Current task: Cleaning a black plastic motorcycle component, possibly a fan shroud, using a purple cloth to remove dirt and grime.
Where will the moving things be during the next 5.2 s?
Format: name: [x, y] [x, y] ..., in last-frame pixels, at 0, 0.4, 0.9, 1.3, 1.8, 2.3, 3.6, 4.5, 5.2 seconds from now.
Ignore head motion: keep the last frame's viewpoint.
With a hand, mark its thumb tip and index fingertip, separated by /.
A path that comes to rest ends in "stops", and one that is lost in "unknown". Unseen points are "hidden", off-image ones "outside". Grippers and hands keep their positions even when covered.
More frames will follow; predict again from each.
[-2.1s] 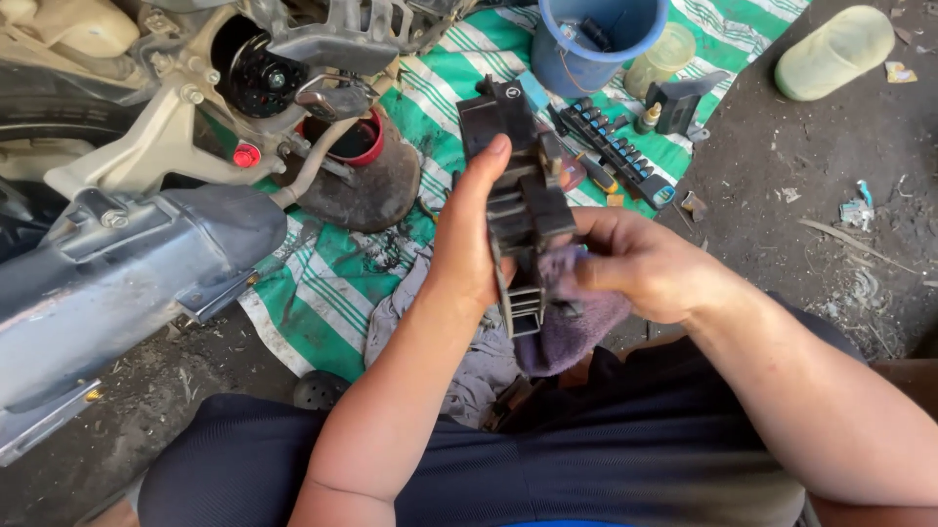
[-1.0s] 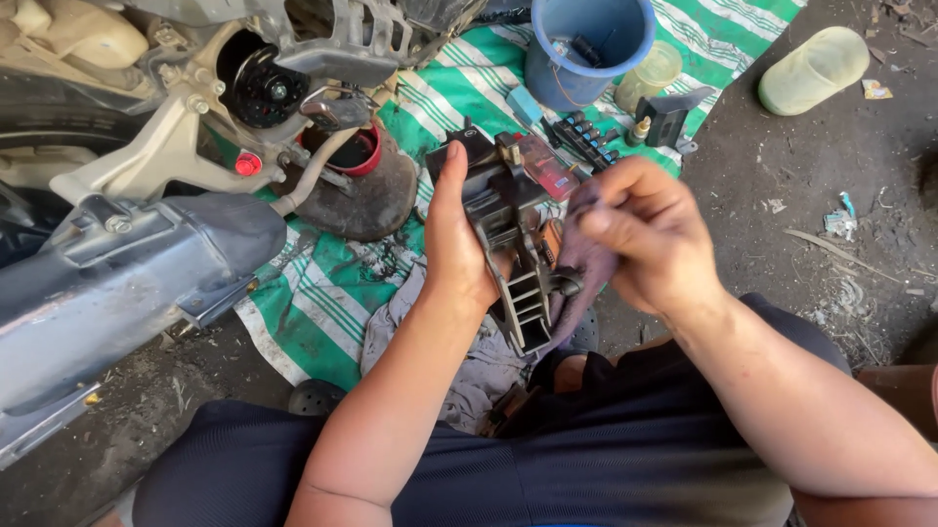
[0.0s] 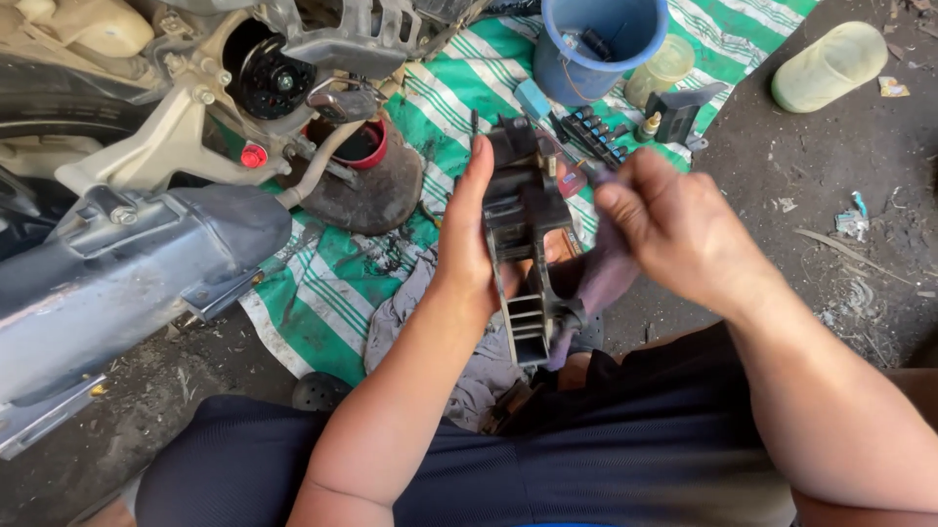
black plastic fan shroud: [523, 227] [490, 204] [494, 203] [507, 209] [482, 225] [511, 237] [488, 169] [432, 220] [444, 224]
purple cloth: [604, 271] [701, 116] [617, 240] [604, 256] [606, 262] [585, 246] [662, 192] [608, 223] [613, 210]
left hand: [483, 136]/[547, 154] [441, 121]/[517, 135] [450, 119]/[549, 150] [484, 143]/[526, 148] [442, 128]/[517, 142] [496, 142]/[539, 161] [436, 135]/[518, 147] [506, 168]/[495, 133] [530, 219]/[517, 157]
right hand: [597, 192]/[617, 202] [767, 130]/[737, 98] [600, 300]/[595, 239] [565, 303]/[566, 312] [615, 272]/[607, 290] [512, 266]/[504, 273] [563, 270]/[554, 265] [546, 256]/[532, 236] [550, 242]/[538, 211]

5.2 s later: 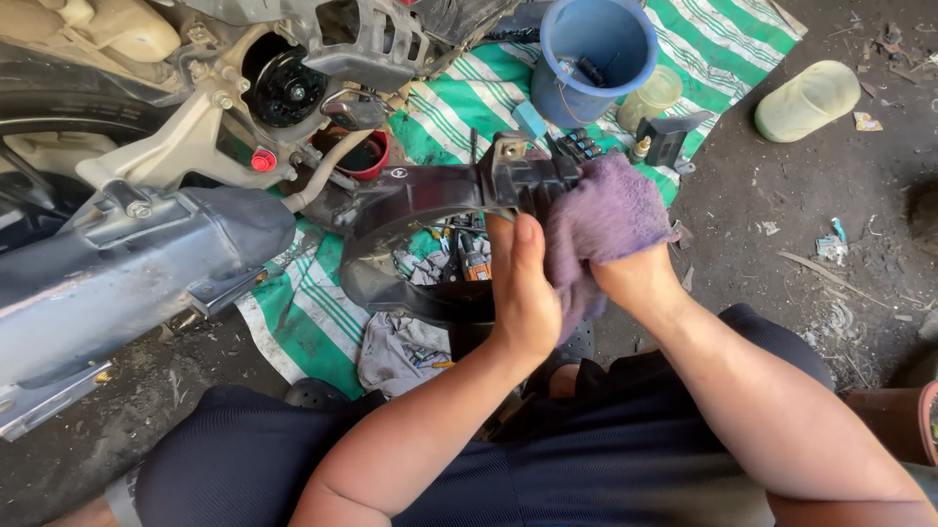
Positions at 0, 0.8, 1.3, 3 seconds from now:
black plastic fan shroud: [447, 227] [463, 229] [441, 206] [435, 221]
purple cloth: [604, 222] [610, 235] [609, 215] [720, 173]
left hand: [528, 223]/[516, 168] [549, 200]/[532, 173] [464, 149]/[492, 137] [433, 152]/[464, 152]
right hand: [545, 250]/[534, 222] [556, 235]/[543, 197] [583, 228]/[564, 188] [807, 99]/[775, 129]

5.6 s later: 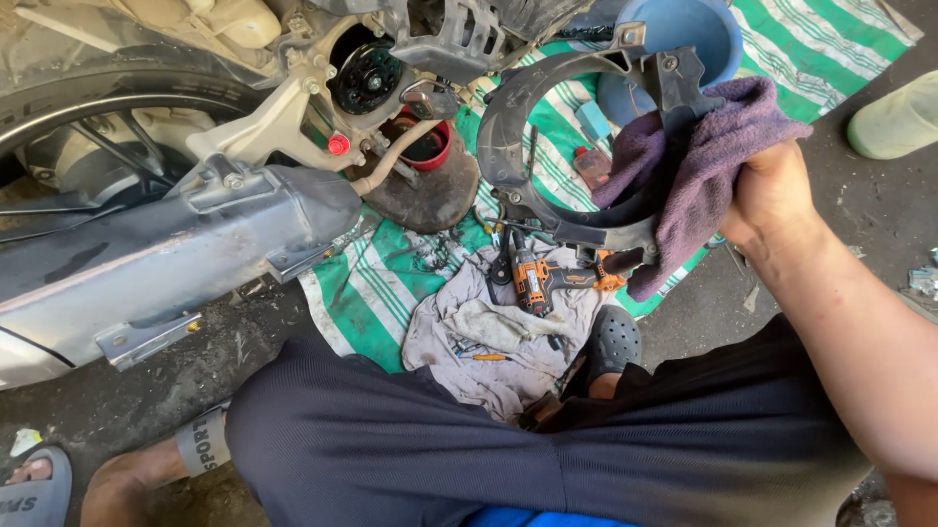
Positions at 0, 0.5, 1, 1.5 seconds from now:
black plastic fan shroud: [594, 146] [595, 153] [612, 153] [618, 149]
purple cloth: [703, 161] [709, 169] [718, 186] [721, 191]
small lavender candy-like piece: hidden outside [270, 483] [286, 448]
right hand: [704, 142]/[673, 111] [723, 126]/[701, 120] [743, 112]/[740, 96] [764, 112]/[739, 97]

